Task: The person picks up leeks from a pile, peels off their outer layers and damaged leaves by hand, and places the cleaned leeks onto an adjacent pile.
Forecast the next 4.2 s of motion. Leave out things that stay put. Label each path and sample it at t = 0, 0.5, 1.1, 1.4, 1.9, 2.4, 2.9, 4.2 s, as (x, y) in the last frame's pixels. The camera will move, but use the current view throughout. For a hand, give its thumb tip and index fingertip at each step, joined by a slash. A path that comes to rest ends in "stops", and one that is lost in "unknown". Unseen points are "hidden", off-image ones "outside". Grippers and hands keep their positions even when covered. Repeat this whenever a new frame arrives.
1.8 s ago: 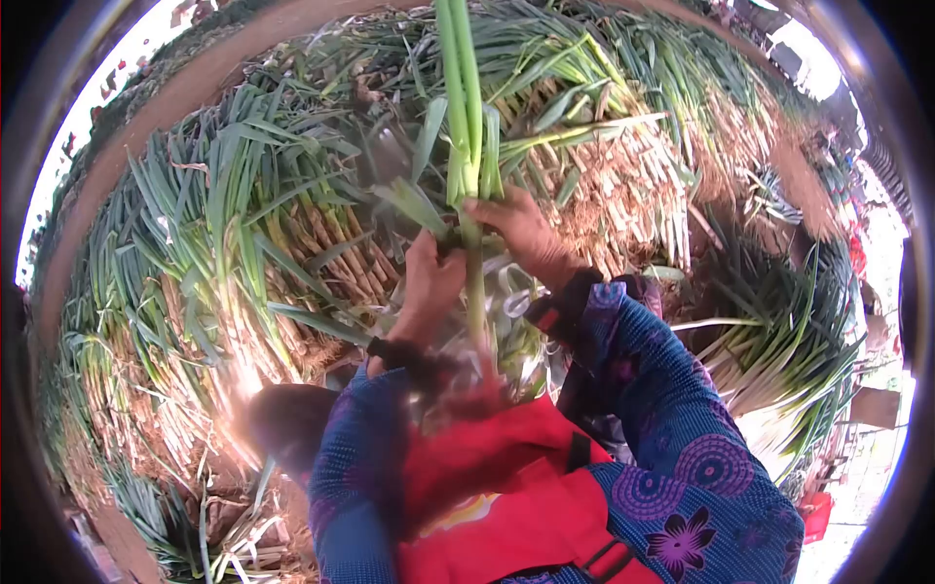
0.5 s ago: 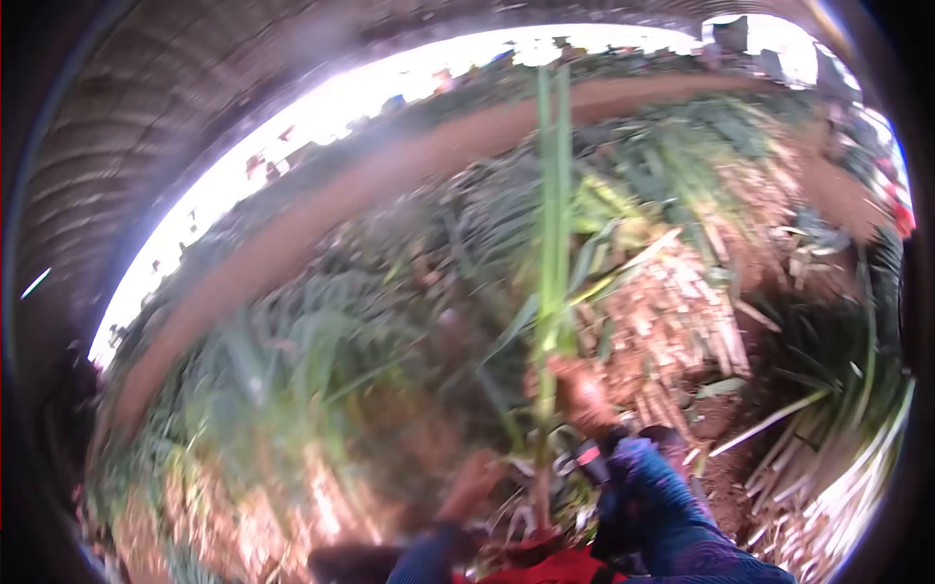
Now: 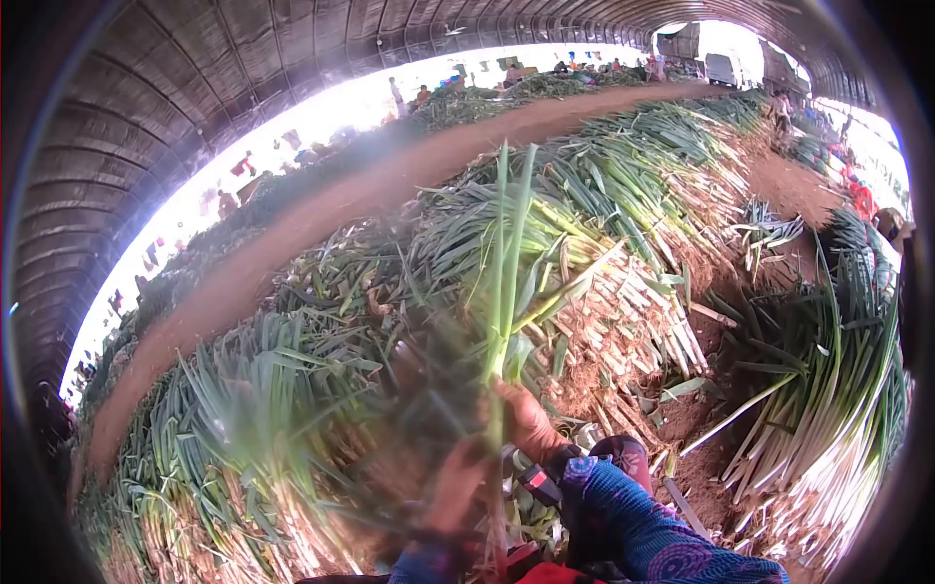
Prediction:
long leek with slender green leaves: (495, 377) (490, 386) (493, 425) (500, 423) (529, 409) (534, 387) (479, 413) (413, 445)
left hand: (494, 460)/(490, 450) (492, 465)/(498, 455) (489, 468)/(483, 467) (460, 471)/(461, 467) (469, 509)/(467, 505) (433, 516)/(429, 508) (482, 433)/(484, 427) (409, 452)/(424, 445)
right hand: (498, 379)/(487, 387) (495, 384)/(485, 399) (488, 383)/(488, 386) (497, 373)/(497, 377) (540, 339)/(535, 344) (548, 338)/(539, 342) (483, 390)/(473, 391) (490, 412)/(480, 416)

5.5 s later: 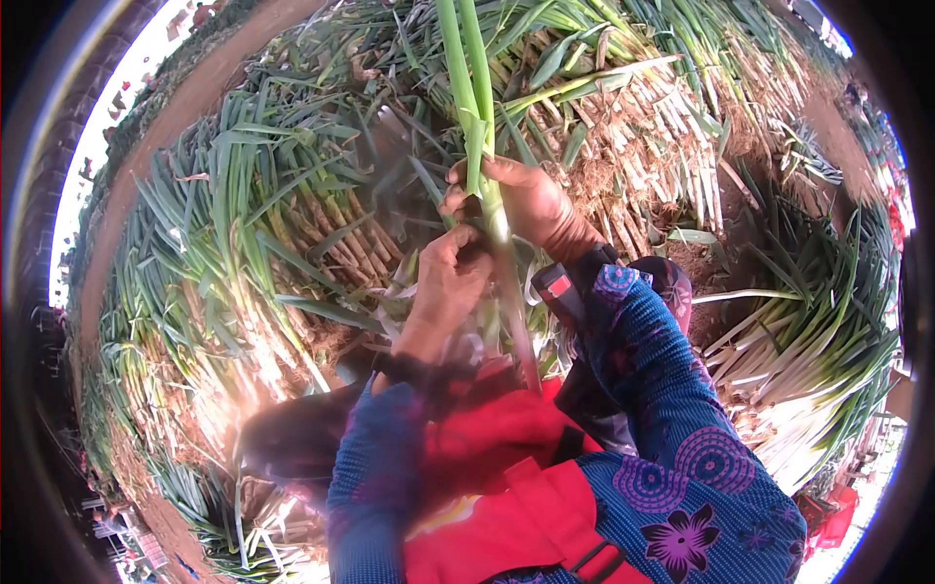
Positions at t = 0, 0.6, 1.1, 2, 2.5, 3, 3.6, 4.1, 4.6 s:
long leek with slender green leaves: (489, 197) (478, 207) (475, 209) (507, 217) (594, 170) (566, 140) (575, 167) (578, 175) (580, 174)
left hand: (485, 253)/(492, 248) (464, 224)/(474, 218) (460, 218)/(476, 214) (458, 247)/(474, 243) (363, 297)/(356, 296) (514, 210)/(512, 157) (544, 218)/(541, 208) (495, 312)/(500, 306) (365, 374)/(362, 354)
right hand: (486, 154)/(454, 169) (471, 166)/(446, 166) (477, 168)/(446, 175) (549, 156)/(508, 182) (657, 101)/(628, 95) (595, 107)/(576, 105) (587, 138)/(574, 140) (620, 127)/(606, 130) (653, 121)/(644, 126)

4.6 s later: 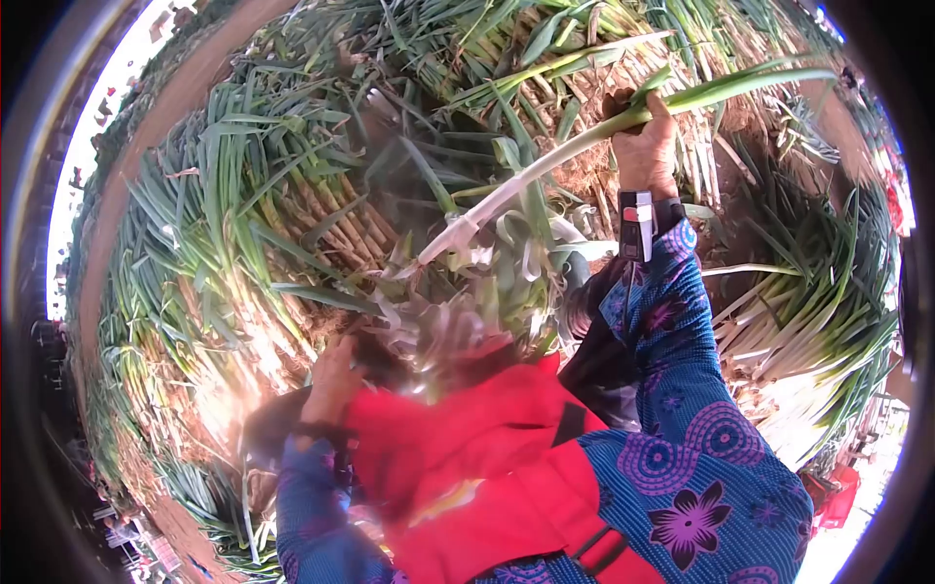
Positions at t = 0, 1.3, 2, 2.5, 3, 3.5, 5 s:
long leek with slender green leaves: (577, 145) (570, 166) (560, 178) (561, 181) (569, 179) (555, 172) (566, 158)
left hand: (366, 357)/(361, 336) (461, 275)/(461, 245) (445, 270)/(468, 287) (443, 270)/(454, 272) (338, 307)/(351, 305) (355, 329)/(373, 334) (395, 248)/(385, 245)
right hand: (650, 92)/(641, 96) (646, 81)/(623, 80) (638, 80)/(616, 76) (641, 77)/(608, 72) (666, 82)/(649, 81) (674, 96)/(656, 94) (637, 106)/(619, 108)

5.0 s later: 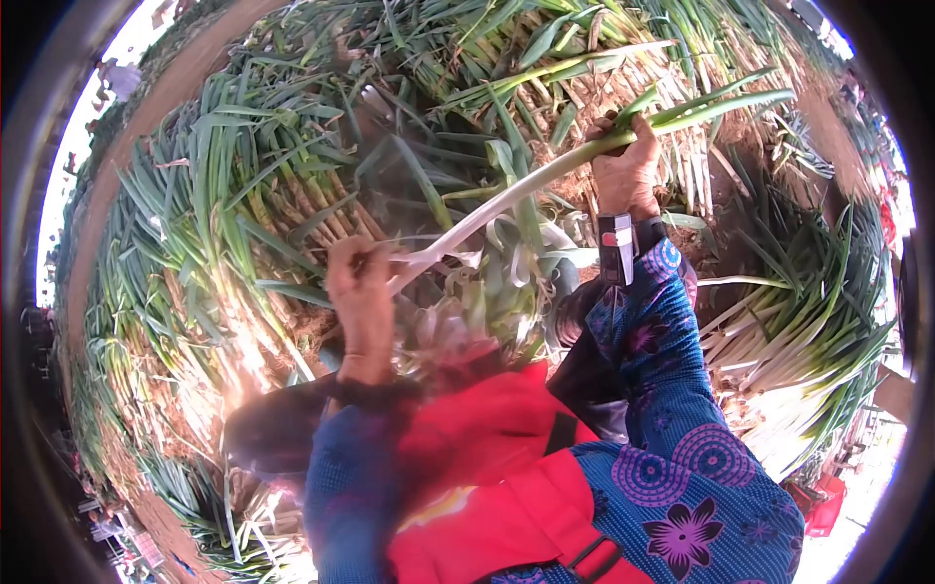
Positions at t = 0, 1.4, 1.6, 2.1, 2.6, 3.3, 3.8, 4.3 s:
long leek with slender green leaves: (562, 165) (555, 168) (559, 167) (553, 185) (551, 172) (552, 178) (545, 189) (550, 168)
left hand: (384, 251)/(373, 248) (477, 270)/(475, 261) (471, 270)/(473, 263) (394, 288)/(411, 286) (362, 315)/(361, 293) (444, 321)/(435, 308) (355, 324)/(349, 318) (457, 278)/(441, 245)
right hand: (638, 115)/(620, 117) (627, 95)/(599, 94) (633, 94)/(604, 93) (647, 97)/(619, 90) (652, 94)/(621, 85) (624, 91)/(604, 95) (612, 117)/(598, 124) (598, 111)/(585, 114)

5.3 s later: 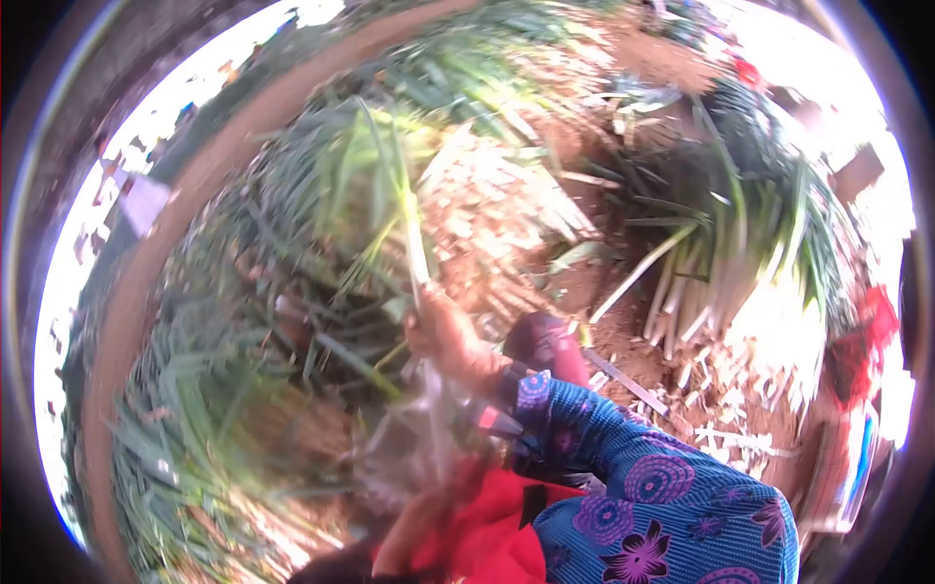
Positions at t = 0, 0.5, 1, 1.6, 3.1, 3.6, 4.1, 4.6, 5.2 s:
long leek with slender green leaves: (424, 292) (652, 260) (764, 247) hidden hidden hidden hidden hidden hidden
thick leek with broad green leaves: hidden hidden hidden hidden (256, 422) (316, 417) (350, 405) (320, 408) (333, 418)

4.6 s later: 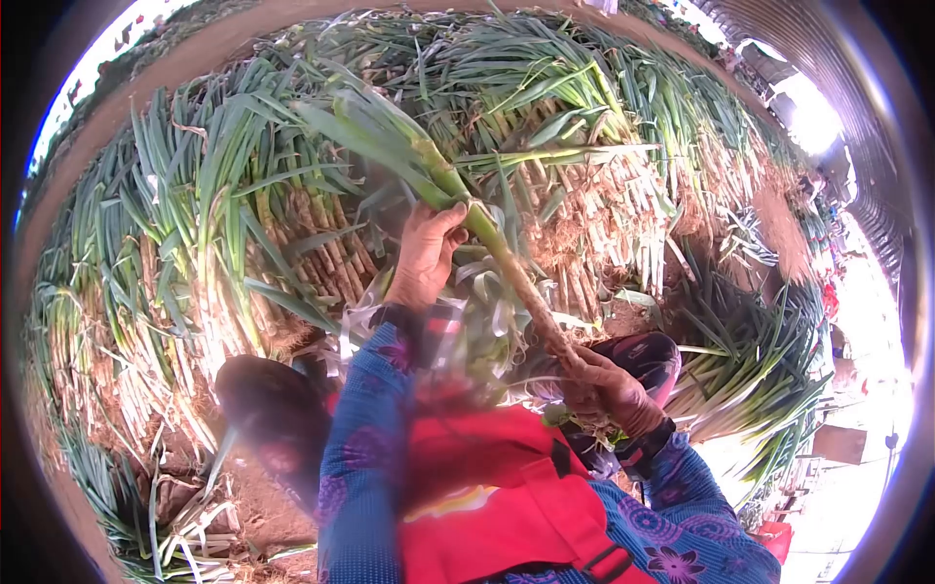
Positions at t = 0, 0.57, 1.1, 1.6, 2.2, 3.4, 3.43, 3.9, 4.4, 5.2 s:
thick leek with broad green leaves: (485, 231) (473, 249) (485, 224) (426, 214) (336, 236) (325, 257) (327, 257) (333, 262) (340, 268) (315, 285)
left hand: (462, 204)/(456, 195) (460, 226)/(449, 212) (409, 299)/(405, 303) (366, 160)/(380, 159) (313, 201)/(324, 200) (304, 232)/(320, 221) (307, 234)/(321, 222) (310, 240)/(325, 227) (319, 250)/(335, 237) (267, 242)/(309, 238)
right hand: (584, 364)/(551, 355) (539, 339)/(521, 342) (554, 317)/(542, 322) (542, 350)/(528, 342) (351, 230)/(352, 229) (342, 259)/(342, 258) (342, 258)/(343, 258) (357, 265)/(351, 262) (364, 284)/(356, 277) (351, 322)/(360, 322)

